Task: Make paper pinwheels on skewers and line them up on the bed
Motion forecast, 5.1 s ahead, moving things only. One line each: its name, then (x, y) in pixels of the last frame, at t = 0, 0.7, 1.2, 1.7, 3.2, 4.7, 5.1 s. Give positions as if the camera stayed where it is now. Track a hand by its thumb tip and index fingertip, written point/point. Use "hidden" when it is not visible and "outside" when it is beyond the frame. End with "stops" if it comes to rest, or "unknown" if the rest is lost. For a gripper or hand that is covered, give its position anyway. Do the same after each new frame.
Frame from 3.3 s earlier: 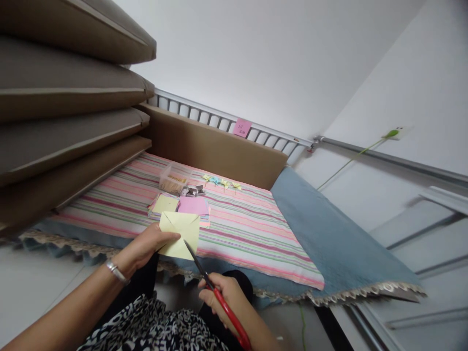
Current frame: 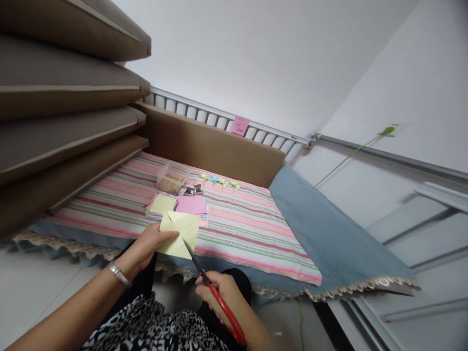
yellow paper square: (178, 234) (180, 234) (187, 257) (192, 242) (180, 234) (163, 217) (190, 231)
red-handled scissors: (208, 281) (207, 281) (226, 254) (218, 242) (208, 281) (208, 214) (210, 217)
left hand: (181, 233)/(182, 229) (181, 233)/(182, 229) (189, 255)/(195, 250) (189, 237)/(193, 235) (183, 234)/(184, 228) (164, 219)/(166, 212) (192, 234)/(196, 218)
right hand: (195, 289)/(194, 287) (197, 291)/(196, 289) (213, 261)/(215, 242) (205, 245)/(209, 230) (196, 290)/(195, 289) (204, 225)/(203, 224) (203, 230)/(202, 229)

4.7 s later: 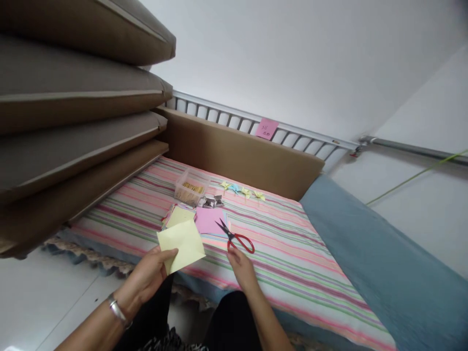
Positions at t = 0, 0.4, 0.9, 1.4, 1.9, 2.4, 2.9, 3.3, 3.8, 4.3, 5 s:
yellow paper square: (181, 246) (218, 281) (224, 273) (197, 268) (188, 262) (203, 305) (214, 303) (206, 282) (209, 283) (209, 287) (212, 297)
left hand: (182, 250)/(185, 238) (223, 294)/(225, 260) (191, 256)/(217, 262) (200, 272)/(203, 251) (189, 272)/(195, 260) (209, 312)/(207, 311) (192, 285)/(212, 289) (198, 276)/(205, 260) (202, 282)/(210, 261) (207, 286)/(209, 274) (216, 301)/(215, 282)
right hand: (227, 252)/(226, 248) (236, 282)/(231, 274) (246, 276)/(242, 270) (214, 265)/(216, 255) (207, 276)/(214, 256) (212, 302)/(211, 305) (235, 316)/(219, 322) (218, 333)/(209, 322) (220, 333)/(205, 318) (213, 321)/(208, 322) (218, 298)/(216, 306)

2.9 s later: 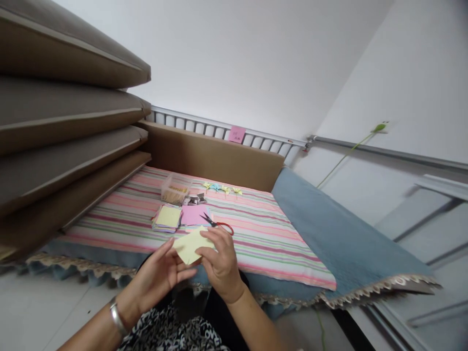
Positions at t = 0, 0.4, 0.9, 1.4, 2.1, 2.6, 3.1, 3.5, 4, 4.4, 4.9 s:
yellow paper square: (192, 245) (188, 241) (190, 242) (190, 243) (193, 250) (193, 252) (199, 258) (193, 253) (191, 251) (194, 256) (193, 259)
left hand: (177, 240)/(192, 243) (183, 240)/(187, 231) (186, 242)/(191, 231) (190, 244)/(191, 238) (194, 248)/(195, 241) (194, 252)/(195, 240) (202, 255)/(205, 247) (197, 251)/(199, 249) (192, 252)/(196, 250) (196, 257)/(198, 255) (199, 261)/(201, 259)
right hand: (206, 250)/(195, 253) (197, 266)/(191, 260) (199, 267)/(188, 259) (193, 261)/(191, 262) (198, 252)/(197, 256) (201, 250)/(205, 228) (199, 257)/(201, 235) (204, 252)/(206, 235) (206, 267)/(196, 269) (201, 262)/(197, 264) (201, 263)/(198, 265)

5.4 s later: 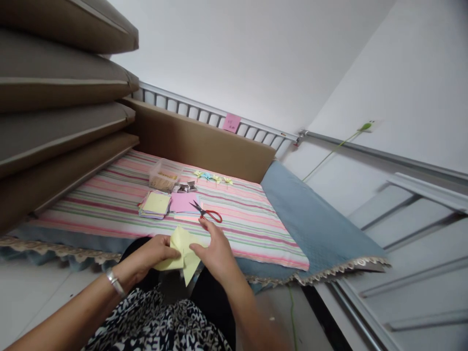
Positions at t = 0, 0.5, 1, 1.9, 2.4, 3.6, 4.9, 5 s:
yellow paper square: (183, 254) (185, 262) (189, 241) (179, 236) (184, 242) (182, 244) (187, 193) (185, 191)
left hand: (183, 256)/(187, 254) (184, 263)/(189, 260) (186, 241)/(190, 239) (180, 234)/(179, 233) (186, 241)/(187, 239) (184, 245)/(185, 246) (190, 191)/(190, 192) (188, 189)/(188, 191)
right hand: (192, 247)/(197, 222) (185, 260)/(181, 238) (190, 236)/(194, 222) (199, 256)/(189, 245) (191, 249)/(187, 250) (189, 246)/(189, 234) (189, 193)/(192, 184) (187, 190)/(190, 182)

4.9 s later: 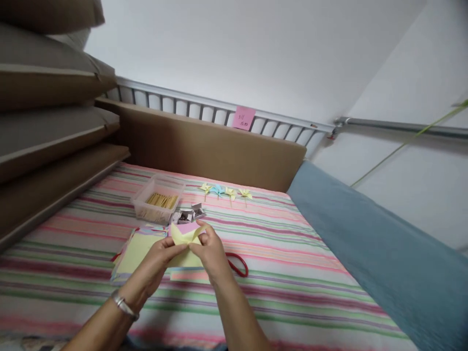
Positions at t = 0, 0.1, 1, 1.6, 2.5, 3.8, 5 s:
yellow paper square: (187, 244) (185, 237) (157, 227) (171, 232) (176, 237) hidden hidden
left hand: (190, 244)/(193, 241) (188, 236)/(189, 235) (160, 223)/(160, 224) (173, 231)/(174, 230) (180, 235)/(182, 233) unknown
right hand: (190, 246)/(195, 222) (186, 237)/(192, 216) (175, 241)/(167, 237) (178, 239)/(175, 240) (183, 238)/(181, 240) (187, 219)/(184, 221) (187, 221)/(189, 219)

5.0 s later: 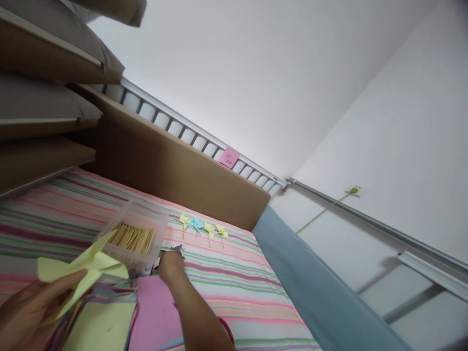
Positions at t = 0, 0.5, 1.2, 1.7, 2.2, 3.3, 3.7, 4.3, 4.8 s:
yellow paper square: hidden hidden (99, 275) (105, 273) (119, 279) (151, 294) (138, 287) (127, 288) (129, 288)
small metal pin: hidden hidden hidden (158, 325) (162, 322) (180, 301) (177, 299) hidden hidden

